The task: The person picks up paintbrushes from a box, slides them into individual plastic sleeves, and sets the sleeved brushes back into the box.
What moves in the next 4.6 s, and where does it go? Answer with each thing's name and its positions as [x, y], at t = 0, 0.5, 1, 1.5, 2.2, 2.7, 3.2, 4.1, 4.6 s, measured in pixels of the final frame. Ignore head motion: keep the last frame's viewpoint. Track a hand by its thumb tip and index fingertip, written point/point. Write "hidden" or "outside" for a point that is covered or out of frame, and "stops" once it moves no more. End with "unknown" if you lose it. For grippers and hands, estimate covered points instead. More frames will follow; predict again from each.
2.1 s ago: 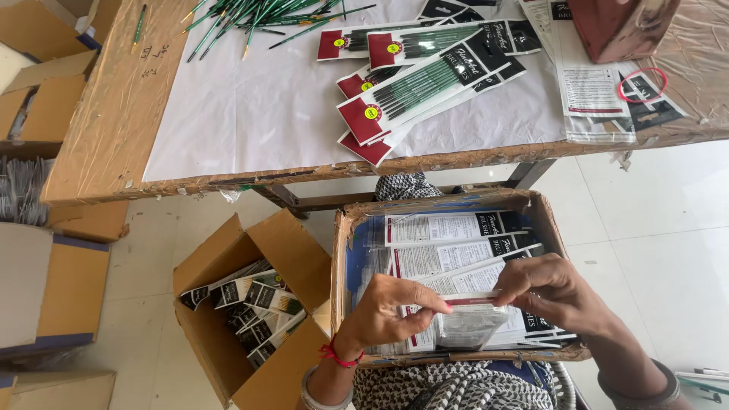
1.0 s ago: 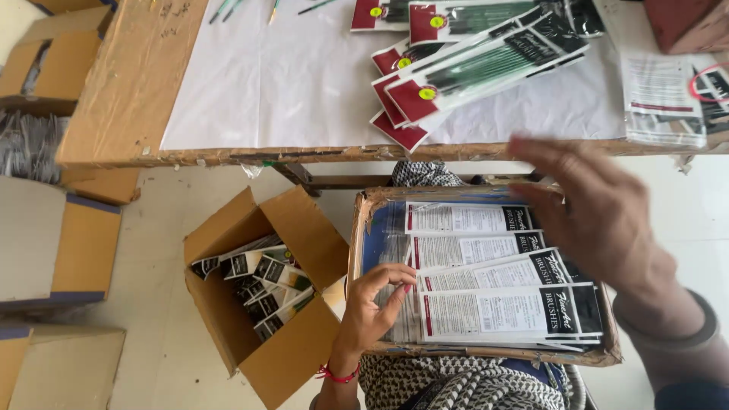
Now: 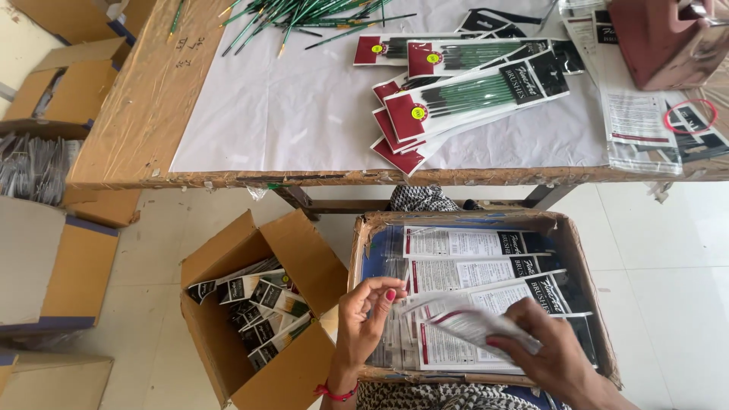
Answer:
Fine Art brush packet: [473, 325] [495, 336] [522, 342] [473, 365] [482, 357] [471, 338] [499, 160] [451, 80] [451, 80]
Fine Art brush packet: [478, 353] [478, 353] [478, 353] [478, 353] [478, 353] [478, 353] [478, 353] [478, 326] [512, 357]
left hand: [393, 294]/[399, 285] [480, 282]/[496, 279] [512, 327]/[517, 319] [467, 317]/[480, 299] [438, 334]/[450, 336] [442, 322]/[436, 316] [435, 364]/[433, 341] [462, 287]/[466, 281] [481, 299]/[492, 270]
right hand: [493, 345]/[495, 335] [538, 283]/[568, 265] [517, 325]/[512, 296] [567, 311]/[558, 283] [520, 329]/[513, 334] [501, 328]/[493, 304] [513, 159]/[514, 98] [473, 322]/[480, 284] [491, 303]/[485, 273]

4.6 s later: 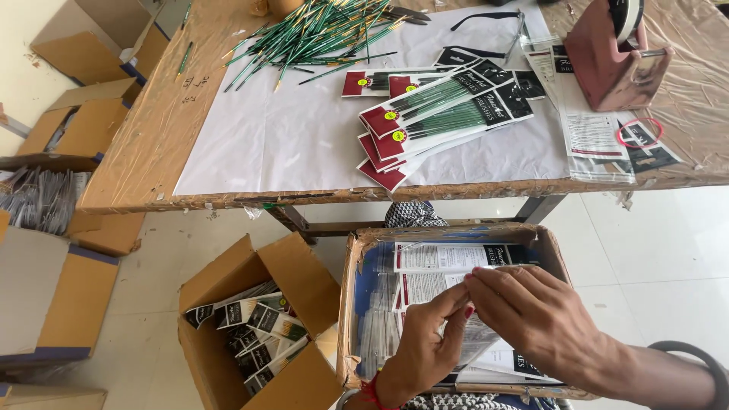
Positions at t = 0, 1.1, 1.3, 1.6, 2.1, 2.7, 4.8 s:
Fine Art brush packet: [476, 330] [478, 357] [477, 358] [472, 350] [460, 359] [501, 115] [433, 118]
left hand: [468, 308]/[477, 280] [443, 340]/[445, 332] [432, 346]/[444, 346] [441, 338]/[442, 329] [401, 323]/[405, 322] [444, 355]/[430, 314] outside
right hand: [479, 311]/[471, 282] [509, 334]/[503, 333] [515, 338]/[507, 344] [492, 332]/[495, 325] [470, 386]/[447, 333] [477, 167]/[471, 140] unknown

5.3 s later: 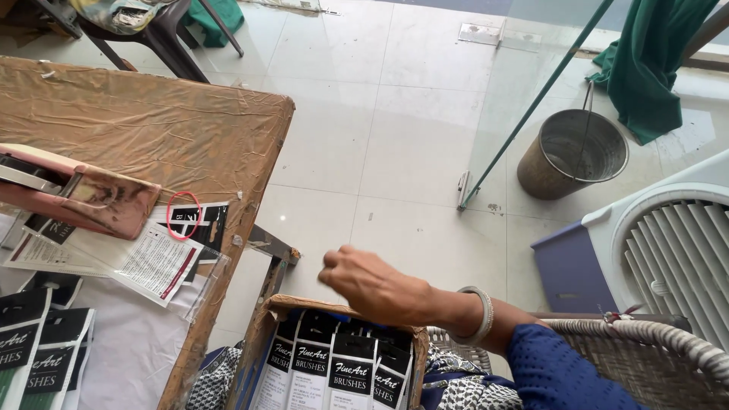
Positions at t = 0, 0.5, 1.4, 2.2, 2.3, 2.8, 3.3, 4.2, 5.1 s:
left hand: [525, 341]/[540, 335] outside outside outside outside outside outside outside outside
right hand: [338, 283]/[330, 283] outside outside outside outside outside outside outside outside

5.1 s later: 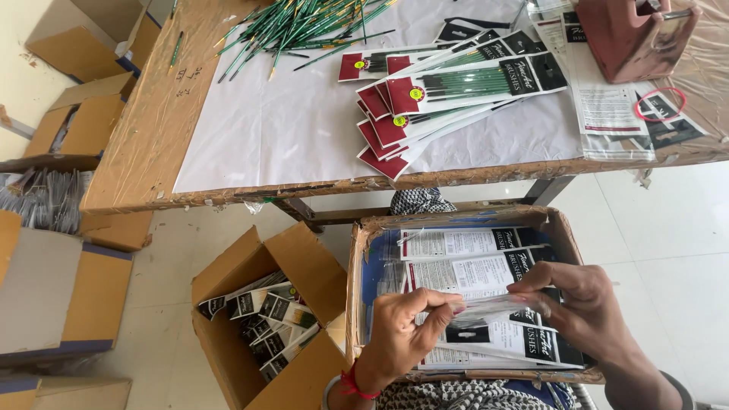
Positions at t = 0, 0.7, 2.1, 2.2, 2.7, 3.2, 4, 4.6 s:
Fine Art brush packet: [484, 317] [473, 315] [489, 84] stops
Fine Art brush packet: [469, 241] [469, 241] [485, 240] [481, 247] [484, 262] [468, 305] [485, 328] [465, 332]
left hand: [456, 306]/[456, 303] [443, 292]/[443, 284] [382, 272]/[386, 272] [384, 275]/[387, 275] [353, 285]/[357, 281] [458, 267]/[473, 257] [468, 303]/[480, 271] [447, 311]/[447, 304]
right hand: [521, 295]/[517, 296] [523, 290]/[523, 277] [458, 254]/[455, 232] [462, 261]/[454, 234] [476, 263]/[481, 262] [496, 282]/[505, 250] [652, 240]/[646, 232] [502, 298]/[498, 300]

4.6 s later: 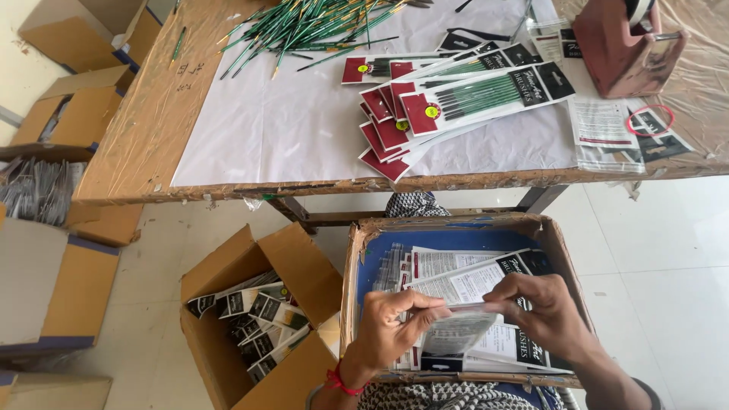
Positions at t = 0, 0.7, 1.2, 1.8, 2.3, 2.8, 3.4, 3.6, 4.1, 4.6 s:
Fine Art brush packet: [459, 333] [459, 329] [503, 89] [465, 62] stops
Fine Art brush packet: [473, 281] [473, 281] [473, 281] [477, 284] [473, 284] [494, 284] [471, 338] [471, 328] [477, 330] [469, 322]
left hand: [442, 311]/[442, 305] [434, 308]/[438, 300] [376, 307]/[382, 313] [363, 295]/[368, 296] unknown
right hand: [494, 302]/[491, 304] [497, 302]/[495, 287] [497, 180]/[490, 157] [469, 307]/[452, 271] [471, 296]/[470, 280] [493, 295]/[490, 280] [510, 295]/[529, 273] [476, 305]/[463, 272] [502, 308]/[497, 294] [486, 326]/[472, 295]

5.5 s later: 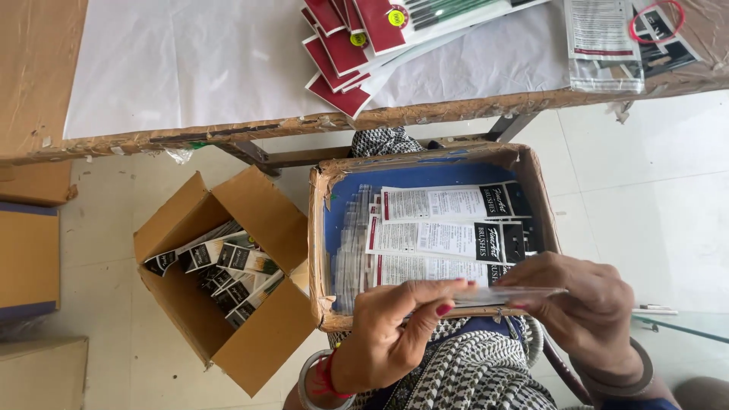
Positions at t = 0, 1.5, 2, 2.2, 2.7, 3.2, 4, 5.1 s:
Fine Art brush packet: [496, 296] hidden hidden hidden hidden outside stops
Fine Art brush packet: [453, 203] [453, 203] [453, 203] [423, 199] [444, 207] outside hidden [443, 389]
left hand: [449, 302]/[463, 281] [376, 247]/[381, 253] unknown

